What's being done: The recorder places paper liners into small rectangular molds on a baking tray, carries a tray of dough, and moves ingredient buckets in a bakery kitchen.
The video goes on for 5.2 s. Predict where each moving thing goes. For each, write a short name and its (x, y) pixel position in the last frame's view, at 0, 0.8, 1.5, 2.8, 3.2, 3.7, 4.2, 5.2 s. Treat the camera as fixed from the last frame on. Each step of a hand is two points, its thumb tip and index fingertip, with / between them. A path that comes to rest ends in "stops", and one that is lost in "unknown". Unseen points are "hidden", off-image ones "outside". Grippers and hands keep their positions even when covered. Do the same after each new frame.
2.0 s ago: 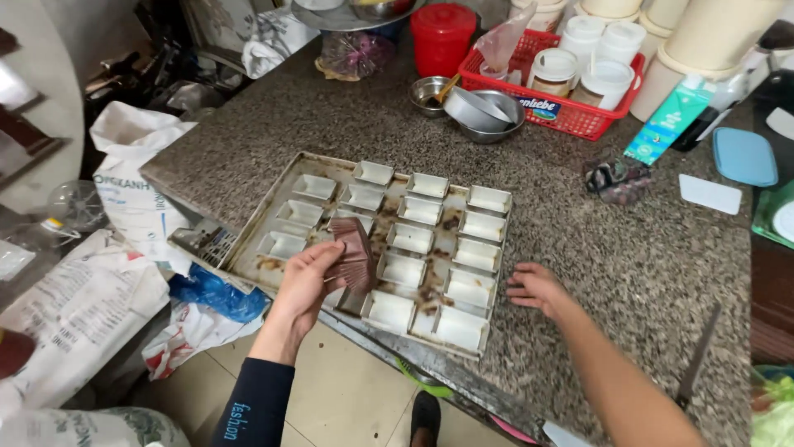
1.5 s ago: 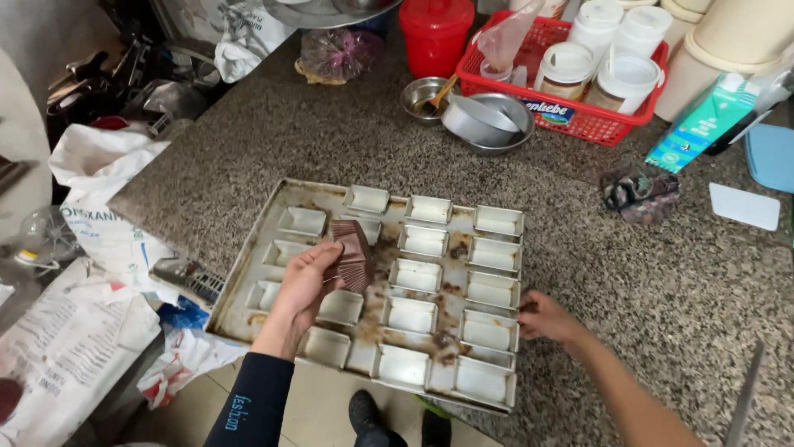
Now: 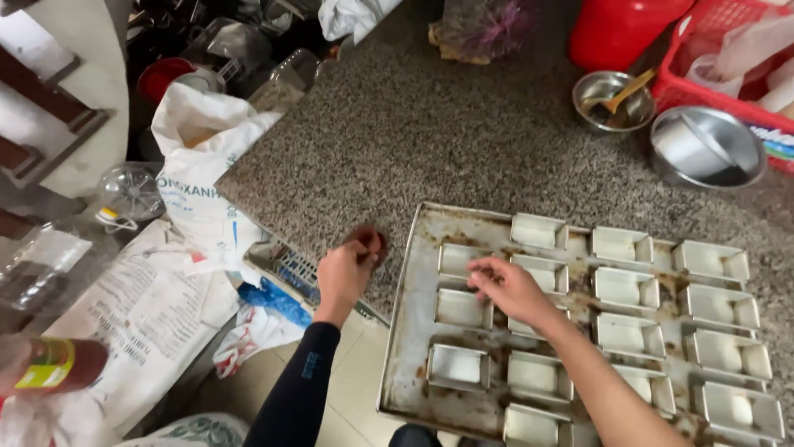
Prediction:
stack of brown paper liners: (366, 246) (389, 256) stops
brown paper liner: hidden (457, 255) (459, 263) (462, 271) (465, 268) (464, 269) (463, 268) (471, 259)
left hand: (374, 252)/(365, 250) (452, 288)/(461, 273) (429, 279)/(433, 274) (432, 281)/(431, 285) (436, 275)/(435, 278) (430, 278)/(426, 283) (437, 295)/(432, 280) (375, 260)/(376, 249)
right hand: (477, 277)/(470, 269) (509, 254)/(505, 249) (505, 289)/(484, 284) (508, 300)/(480, 286) (508, 304)/(474, 285) (514, 301)/(480, 287) (495, 305)/(474, 280) (497, 247)/(485, 241)

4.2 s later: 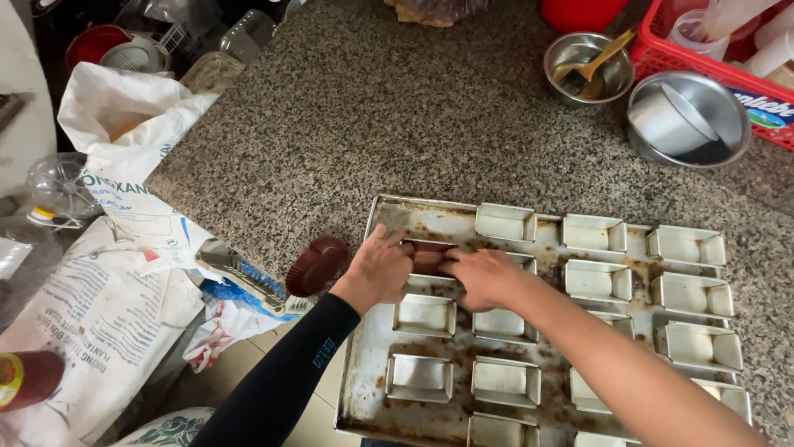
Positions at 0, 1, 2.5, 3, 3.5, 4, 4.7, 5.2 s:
brown paper liner: hidden hidden (405, 279) (435, 309) stops
left hand: (402, 288)/(397, 271) (327, 258)/(330, 245) (398, 308)/(407, 295) (419, 334)/(427, 317) (396, 317)/(402, 307) (393, 316)/(391, 316) (395, 310)/(397, 312) (396, 310)/(390, 313)
right hand: (465, 296)/(443, 268) (463, 236)/(450, 228) (475, 251)/(465, 247) (469, 304)/(462, 301) (486, 331)/(467, 322) (484, 339)/(460, 322) (479, 340)/(454, 320) (474, 346)/(447, 318)

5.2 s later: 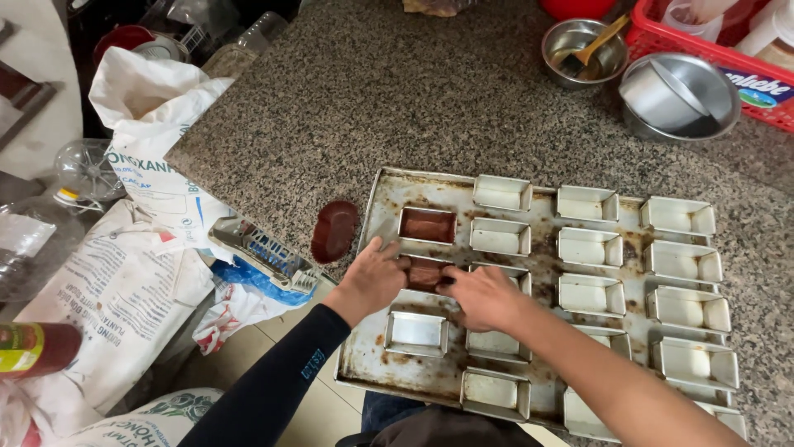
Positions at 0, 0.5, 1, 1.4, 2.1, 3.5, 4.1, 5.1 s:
left hand: (393, 282)/(388, 286) (388, 292)/(384, 285) (396, 304)/(388, 287) (395, 308)/(386, 289) (377, 268)/(397, 255) (337, 216)/(333, 217) (343, 217)/(341, 216) (392, 341)/(403, 325)
right hand: (465, 315)/(441, 290) (469, 310)/(445, 289) (467, 312)/(442, 283) (450, 288)/(438, 264) (458, 244)/(443, 244) (468, 232)/(458, 230) (486, 241)/(474, 238) (487, 273)/(477, 267)

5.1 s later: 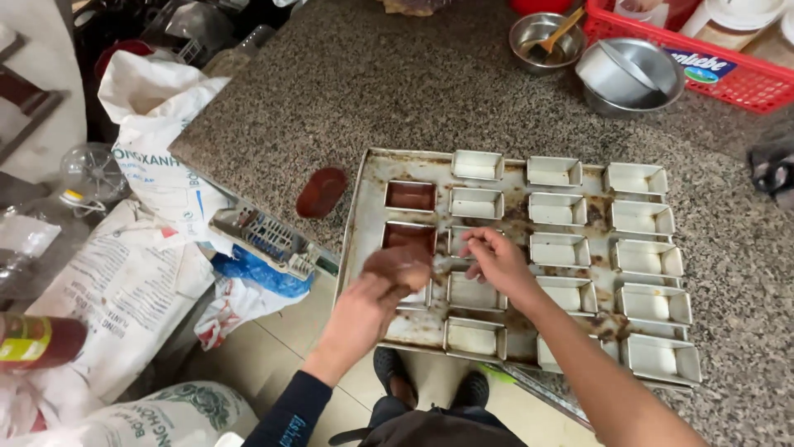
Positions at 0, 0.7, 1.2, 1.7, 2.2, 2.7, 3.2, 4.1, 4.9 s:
brown paper liner: (398, 268) (413, 287) (419, 289) (418, 295) stops
left hand: (389, 304)/(399, 290) (387, 314)/(399, 302) (384, 309)/(384, 301) (384, 308)/(392, 300) (378, 314)/(385, 310) (383, 312)/(386, 310) (385, 309)/(385, 308) (382, 313)/(385, 306) (388, 320)/(388, 309)
right hand: (473, 243)/(463, 239) (446, 302)/(432, 291) (463, 314)/(447, 306) (459, 317)/(441, 311) (463, 322)/(446, 313) (458, 325)/(439, 314) (444, 323)/(433, 312) (457, 324)/(442, 312) (434, 298)/(419, 289)

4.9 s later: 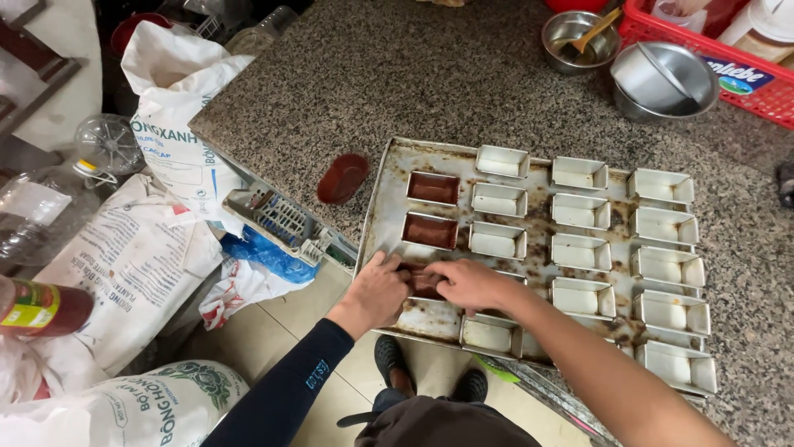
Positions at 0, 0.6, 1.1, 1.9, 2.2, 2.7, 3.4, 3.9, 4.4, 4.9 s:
stack of brown paper liners: (342, 179) (342, 179) (342, 179) (342, 179) (347, 168) (399, 194) (557, 225) (573, 211) (579, 215) (585, 226)
brown paper liner: hidden hidden hidden hidden hidden hidden (526, 211) (492, 172) (500, 161) (514, 143)
left hand: (394, 305)/(395, 294) (397, 315)/(393, 296) (402, 310)/(411, 287) (360, 196)/(353, 183) (361, 179)/(355, 183) (393, 190)/(396, 190) (519, 214)/(523, 211) (484, 175)/(485, 176) (494, 167)/(495, 168) (507, 160)/(511, 157)
right hand: (442, 286)/(426, 276) (447, 313)/(443, 303) (449, 268)/(430, 260) (458, 216)/(446, 214) (456, 217)/(445, 214) (438, 206)/(444, 186) (571, 216)/(562, 190) (597, 197)/(591, 190) (583, 192)/(582, 175) (570, 142)/(567, 131)

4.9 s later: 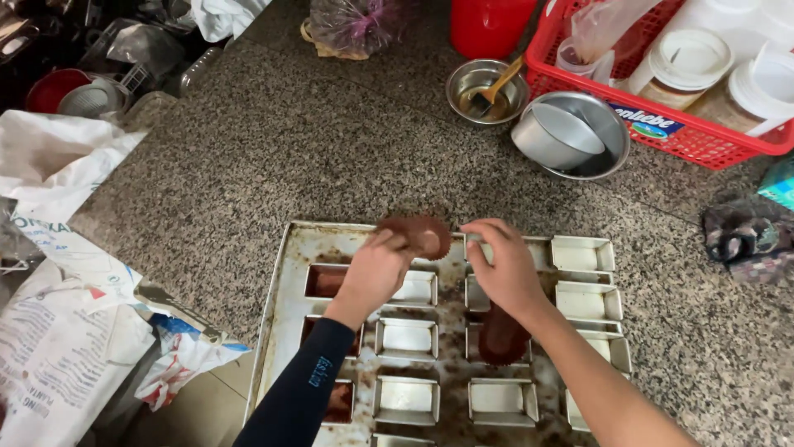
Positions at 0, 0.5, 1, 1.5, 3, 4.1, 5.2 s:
brown paper liner: (416, 237) (411, 232) (410, 240) (411, 245) (413, 247) (411, 247) (433, 254)
left hand: (408, 258)/(414, 252) (385, 250)/(396, 237) (380, 256)/(381, 256) (382, 257)/(384, 258) (387, 258)/(389, 259) (379, 263)/(376, 265) (406, 256)/(420, 239)
right hand: (469, 244)/(465, 230) (451, 247)/(436, 239) (458, 260)/(437, 256) (456, 268)/(429, 260) (458, 281)/(426, 264) (436, 284)/(427, 239) (517, 238)/(509, 227)

